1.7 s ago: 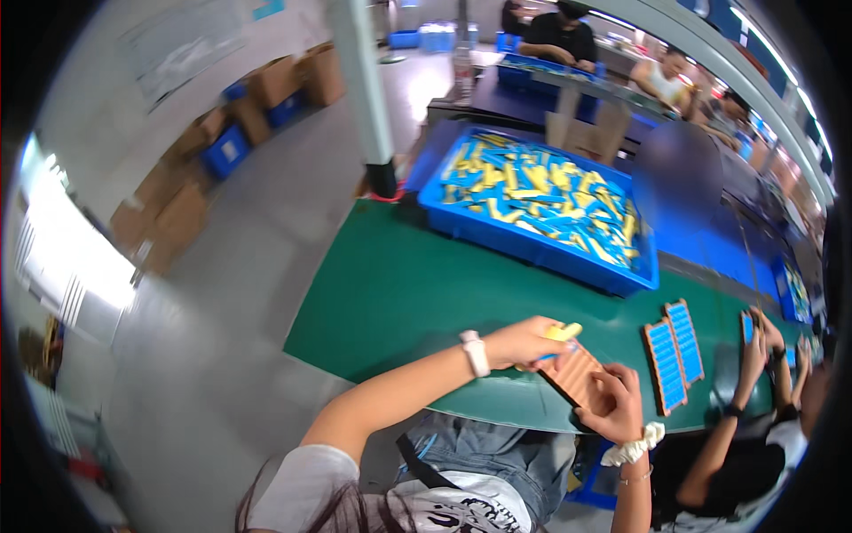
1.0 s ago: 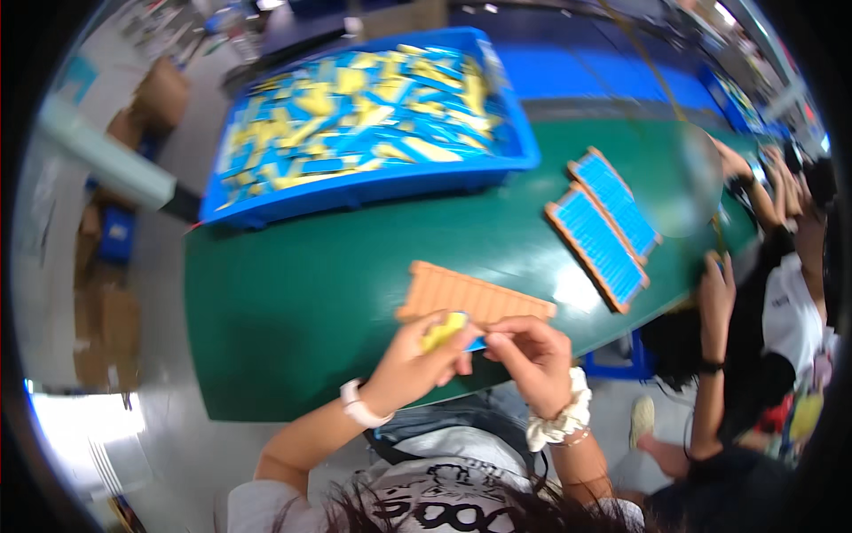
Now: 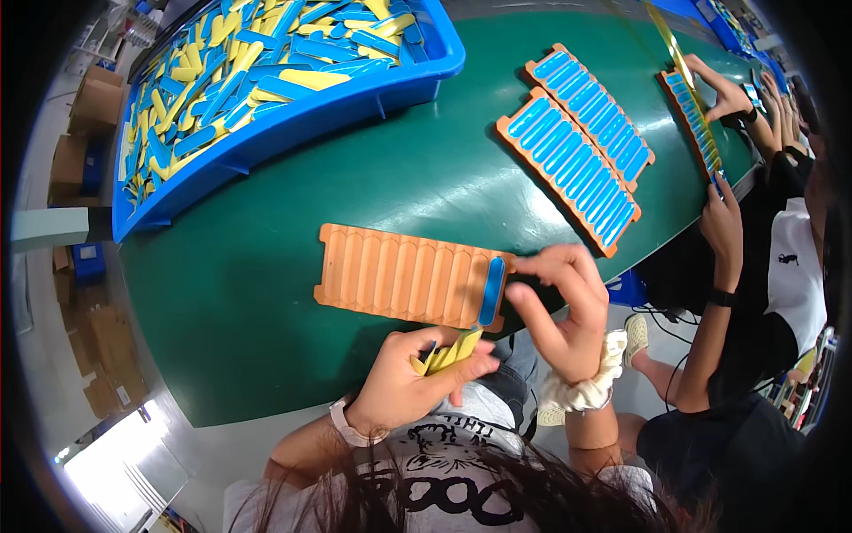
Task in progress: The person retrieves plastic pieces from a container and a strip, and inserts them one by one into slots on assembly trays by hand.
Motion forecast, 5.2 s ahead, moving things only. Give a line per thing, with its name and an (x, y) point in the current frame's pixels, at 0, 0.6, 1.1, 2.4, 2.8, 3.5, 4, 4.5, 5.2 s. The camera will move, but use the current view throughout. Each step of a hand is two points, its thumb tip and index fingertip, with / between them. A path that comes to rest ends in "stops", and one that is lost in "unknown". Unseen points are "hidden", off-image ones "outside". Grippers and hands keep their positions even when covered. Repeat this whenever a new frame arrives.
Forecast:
bunch of blue and yellow plastic pieces: (447, 353) (450, 356) (404, 338) (414, 351) (380, 327) (398, 355) (388, 342) (389, 336) (381, 346)
blue and yellow plastic piece: hidden (488, 340) (490, 261) (468, 282) (435, 267) (461, 292) stops
blue and yellow plastic piece: hidden hidden hidden hidden hidden (446, 341) (495, 281) (475, 280) (475, 303)
blue and yellow plastic piece: hidden hidden hidden hidden hidden hidden (401, 323) (404, 326) (463, 299)
left hand: (480, 363)/(484, 353) (464, 372)/(466, 363) (420, 336)/(432, 331) (425, 350)/(410, 361) (383, 327)/(384, 330) (422, 349)/(415, 359) (396, 328)/(413, 342) (401, 328)/(413, 341) (408, 343)/(418, 339)
right hand: (505, 302)/(517, 269) (483, 347)/(476, 322) (495, 262)/(501, 234) (476, 280)/(479, 244) (450, 272)/(448, 233) (475, 330)/(477, 309) (514, 321)/(519, 315) (464, 337)/(476, 315) (477, 289)/(478, 271)

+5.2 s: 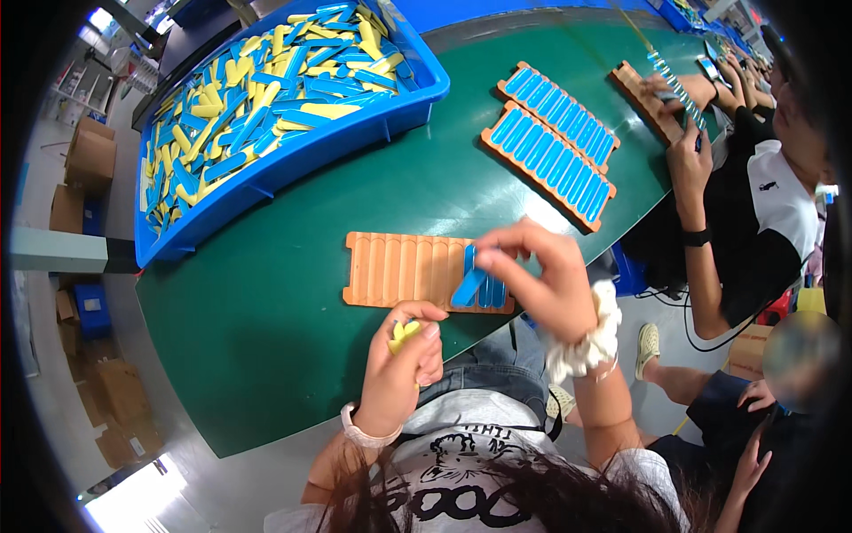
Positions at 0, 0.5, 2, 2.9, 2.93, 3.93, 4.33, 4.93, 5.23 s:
bunch of blue and yellow plastic pieces: (405, 334) (405, 341) (395, 334) (371, 334) (375, 334) (372, 335) (364, 338) (402, 331) (414, 328)
blue and yellow plastic piece: (471, 281) (469, 266) (451, 277) stops
blue and yellow plastic piece: hidden hidden (400, 324) (443, 226) (443, 224) (480, 243) stops
blue and yellow plastic piece: hidden hidden hidden (379, 324) (384, 324) (425, 229) (411, 268) (465, 241) (465, 241)
blue and yellow plastic piece: hidden hidden hidden hidden hidden hidden hidden (419, 322) (454, 300)
left hand: (429, 327)/(437, 324) (411, 312)/(432, 317) (403, 322)/(416, 306) (382, 325)/(388, 304) (383, 327)/(388, 308) (371, 320)/(384, 285) (369, 325)/(376, 291) (428, 329)/(419, 312) (441, 320)/(438, 310)
right hand: (482, 266)/(480, 252) (461, 253)/(468, 230) (455, 237)/(456, 226) (438, 217)/(446, 212) (436, 224)/(445, 215) (419, 239)/(398, 214) (409, 258)/(411, 228) (484, 280)/(469, 221) (464, 289)/(463, 277)

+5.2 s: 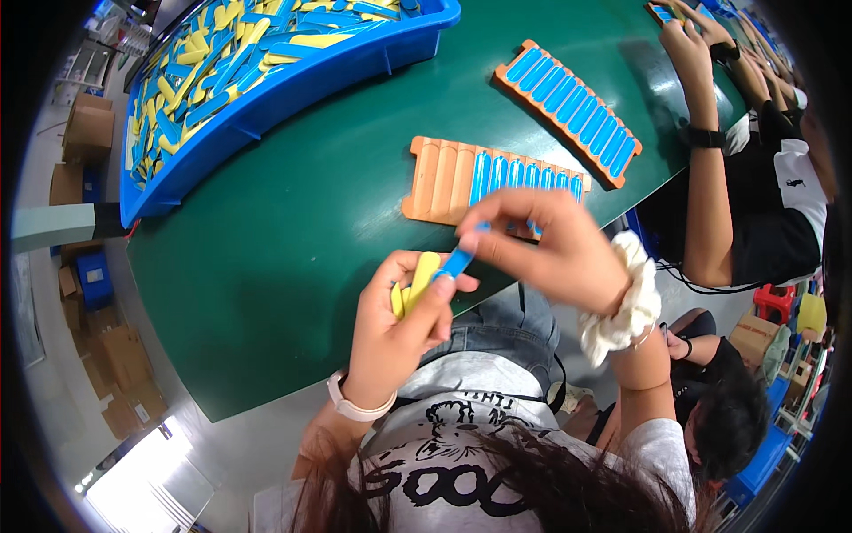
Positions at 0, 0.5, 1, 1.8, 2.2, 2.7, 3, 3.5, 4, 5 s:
bunch of blue and yellow plastic pieces: (415, 284) (412, 298) (434, 323) (362, 289) (389, 275) (361, 300) (340, 255) (280, 248) (271, 242) (337, 260)
blue and yellow plastic piece: (462, 253) (461, 198) (474, 198) (507, 198) hidden hidden hidden hidden hidden hidden
blue and yellow plastic piece: hidden (421, 307) (428, 299) (445, 281) (438, 160) hidden hidden hidden hidden hidden
left hand: (447, 276)/(444, 264) (423, 288)/(429, 264) (441, 298)/(442, 299) (340, 293)/(382, 279) (386, 274)/(399, 257) (332, 235)/(354, 245) (304, 210)/(331, 238) (290, 213)/(310, 219) (285, 221)/(296, 214) (338, 245)/(356, 232)
right hand: (475, 241)/(474, 227) (474, 177)/(483, 149) (412, 134)/(440, 117) (446, 272)/(440, 249) (433, 178)/(451, 159) (379, 279)/(373, 249) (397, 232)/(398, 216) (385, 239)/(369, 235) (359, 269)/(357, 244) (399, 180)/(432, 167)

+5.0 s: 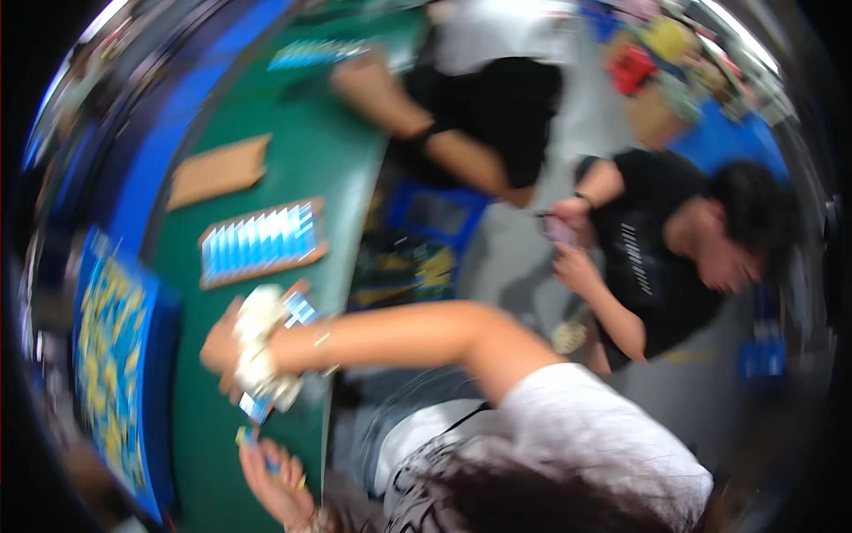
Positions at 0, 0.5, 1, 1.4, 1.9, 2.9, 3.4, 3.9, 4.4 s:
orange slotted tray: (276, 353) (276, 353) (276, 353) (276, 353) (277, 351) (250, 367) (244, 284) stops
orange slotted tray: (218, 172) (218, 172) (218, 172) (218, 172) (218, 172) (218, 172) (218, 172) (222, 168) (203, 242)
bunch of blue and yellow plastic pieces: (260, 450) (265, 439) (262, 388) (252, 382) (254, 404) (258, 385) (264, 399) (263, 407) (238, 421)
blue and yellow plastic piece: hidden hidden hidden hidden hidden hidden hidden (263, 400) (236, 408)
left hand: (251, 443)/(254, 427) (254, 426)/(262, 424) (264, 394)/(269, 388) (258, 391)/(257, 375) (255, 404)/(258, 394) (257, 383)/(267, 376) (268, 397)/(277, 392) (266, 407)/(274, 409) (241, 417)/(247, 421)
right hand: (244, 380)/(255, 350) (246, 385)/(254, 358) (264, 354)/(263, 337) (256, 343)/(258, 323) (247, 357)/(252, 331) (253, 356)/(209, 325) (290, 304)/(260, 233) (234, 187)/(228, 140) (235, 269)/(173, 215)

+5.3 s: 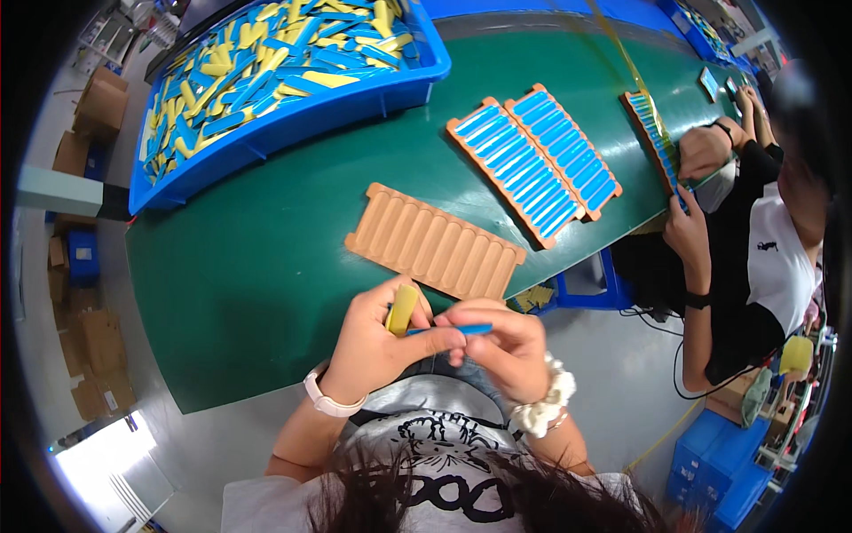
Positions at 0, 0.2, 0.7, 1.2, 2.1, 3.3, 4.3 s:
bunch of blue and yellow plastic pieces: (403, 310) (414, 305) (443, 317) (430, 302) (426, 333) hidden (412, 329)
blue and yellow plastic piece: (455, 329) (496, 306) (506, 258) (498, 284) stops
blue and yellow plastic piece: hidden hidden hidden hidden (469, 323) (483, 278) (478, 280)
left hand: (462, 344)/(422, 332) (424, 304)/(421, 322) (438, 323)/(451, 339) (434, 318)/(445, 317) (464, 322)/(465, 318) (460, 303)/(469, 279) (448, 326)/(450, 301)
right hand: (468, 347)/(448, 328) (518, 302)/(503, 275) (526, 256)/(515, 237) (504, 286)/(468, 201) (471, 342)/(482, 318) (513, 289)/(520, 271) (480, 323)/(490, 289)

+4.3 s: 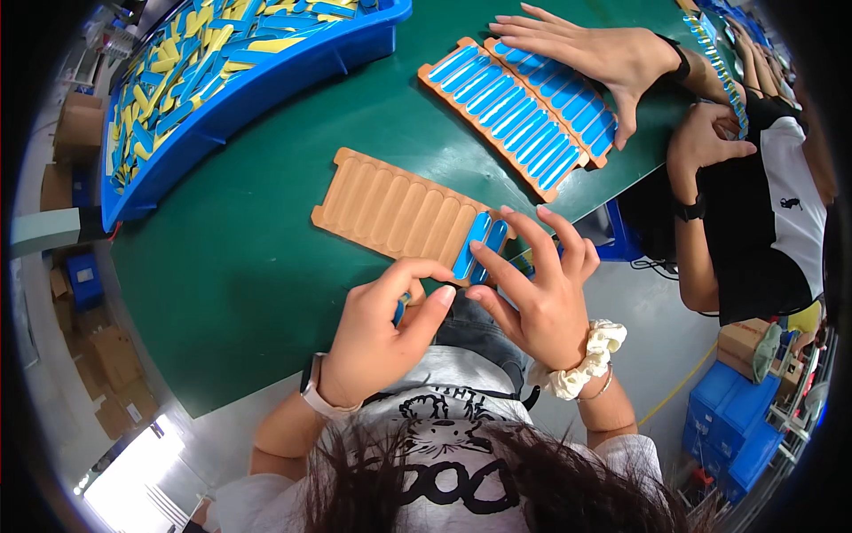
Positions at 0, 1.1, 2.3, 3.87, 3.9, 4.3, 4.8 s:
bunch of blue and yellow plastic pieces: (401, 309) (407, 310) (374, 286) (375, 277) (370, 278) (387, 286) (367, 283)
blue and yellow plastic piece: (471, 245) (454, 252) stops
blue and yellow plastic piece: hidden (437, 304) (457, 248) stops
blue and yellow plastic piece: hidden hidden hidden (477, 208) (471, 213) (443, 227) (438, 233)
blue and yellow plastic piece: hidden hidden hidden (398, 266) (392, 268) (414, 277) (467, 189)
blue and yellow plastic piece: hidden hidden hidden (394, 251) (389, 252) (413, 261) (382, 264)
left hand: (442, 301)/(441, 272) (405, 275)/(427, 256) (379, 260)/(391, 248) (388, 283)/(403, 294) (376, 281)/(394, 293) (390, 290)/(408, 304) (368, 281)/(397, 308)
right hand: (479, 294)/(487, 254) (472, 320)/(477, 307) (469, 252)/(463, 194) (492, 189)/(503, 173) (480, 197)/(492, 180) (453, 229)/(458, 195) (486, 222)/(484, 205)

